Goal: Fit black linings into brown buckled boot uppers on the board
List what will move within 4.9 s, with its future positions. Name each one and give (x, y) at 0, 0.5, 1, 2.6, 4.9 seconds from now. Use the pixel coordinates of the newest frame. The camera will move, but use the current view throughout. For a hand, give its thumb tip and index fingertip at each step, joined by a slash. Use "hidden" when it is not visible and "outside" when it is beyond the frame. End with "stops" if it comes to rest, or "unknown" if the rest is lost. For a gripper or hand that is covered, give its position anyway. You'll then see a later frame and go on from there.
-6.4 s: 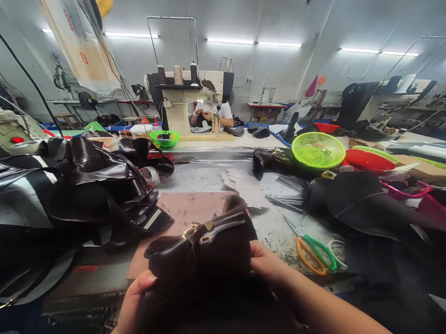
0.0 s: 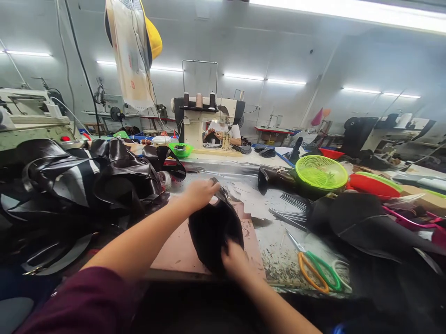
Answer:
brown buckled boot upper with black lining: (216, 227) (209, 219) (209, 223) (219, 217) (216, 217)
left hand: (209, 191)/(215, 187) (191, 250)/(190, 254) (196, 219)/(202, 212) (215, 252)/(214, 249) (209, 238)/(214, 222)
right hand: (223, 249)/(215, 227) (222, 243)/(216, 224) (217, 249)/(217, 222) (235, 246)/(235, 233) (220, 222)/(224, 206)

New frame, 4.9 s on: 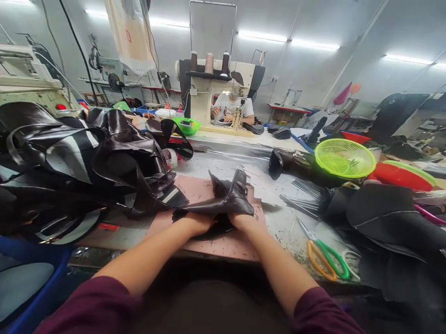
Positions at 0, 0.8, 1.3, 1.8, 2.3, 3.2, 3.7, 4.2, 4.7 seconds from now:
brown buckled boot upper with black lining: (224, 201) (222, 208) (225, 207) (212, 224) (228, 214) (233, 213) (231, 211) (231, 215) (231, 215)
left hand: (216, 222)/(221, 206) (203, 267)/(217, 245) (203, 218)/(206, 211) (210, 258)/(211, 255) (219, 254)/(216, 249) (223, 234)/(225, 227) (220, 237)/(228, 229) (210, 230)/(217, 230) (215, 247)/(225, 238)
right hand: (228, 207)/(233, 191) (228, 263)/(218, 245) (212, 198)/(219, 185) (207, 258)/(201, 245) (225, 243)/(220, 219) (236, 227)/(231, 230) (235, 236)/(227, 214) (232, 247)/(224, 235) (249, 255)/(238, 251)

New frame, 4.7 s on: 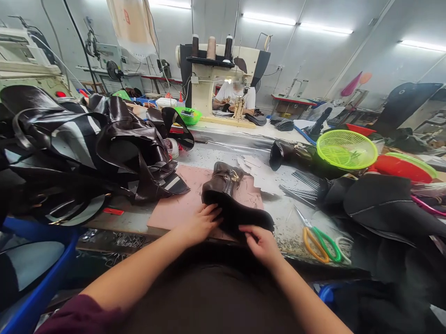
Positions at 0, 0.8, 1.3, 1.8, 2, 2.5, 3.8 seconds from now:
left hand: (214, 228)/(224, 221) (230, 224)/(232, 222) (231, 229)/(238, 223) (230, 229)/(238, 225) (235, 229)/(236, 225) (229, 245)/(236, 233) (218, 213)/(216, 209)
right hand: (245, 234)/(236, 231) (242, 226)/(239, 226) (247, 231)/(241, 228) (260, 229)/(250, 228) (246, 233)/(241, 225) (249, 240)/(242, 239) (226, 210)/(217, 200)

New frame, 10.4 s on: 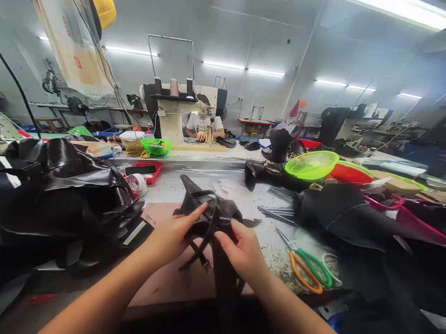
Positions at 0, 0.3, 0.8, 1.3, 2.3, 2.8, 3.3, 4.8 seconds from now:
brown boot upper with grey toe patch: (209, 227) (199, 237) (192, 241) (185, 241) (175, 241) stops
white stiffener sheet: hidden hidden hidden (255, 195) (244, 215) (264, 226) (229, 215) (169, 281)
white stiffener sheet: hidden hidden hidden hidden hidden hidden (271, 211) (235, 228)
white stiffener sheet: hidden hidden hidden hidden (281, 222) (262, 238) stops
left hand: (193, 234)/(203, 203) (183, 209)/(186, 197) (170, 247)/(193, 233) (225, 262)/(233, 254) (241, 231)/(230, 209) (256, 257)/(267, 231) (217, 223)/(217, 210) (211, 269)/(206, 254)
right hand: (218, 231)/(214, 230) (202, 226)/(197, 219) (244, 213)/(242, 214) (267, 195)/(266, 194) (287, 237)/(281, 233) (272, 260)/(268, 239) (296, 234)/(285, 219) (187, 271)/(178, 258)

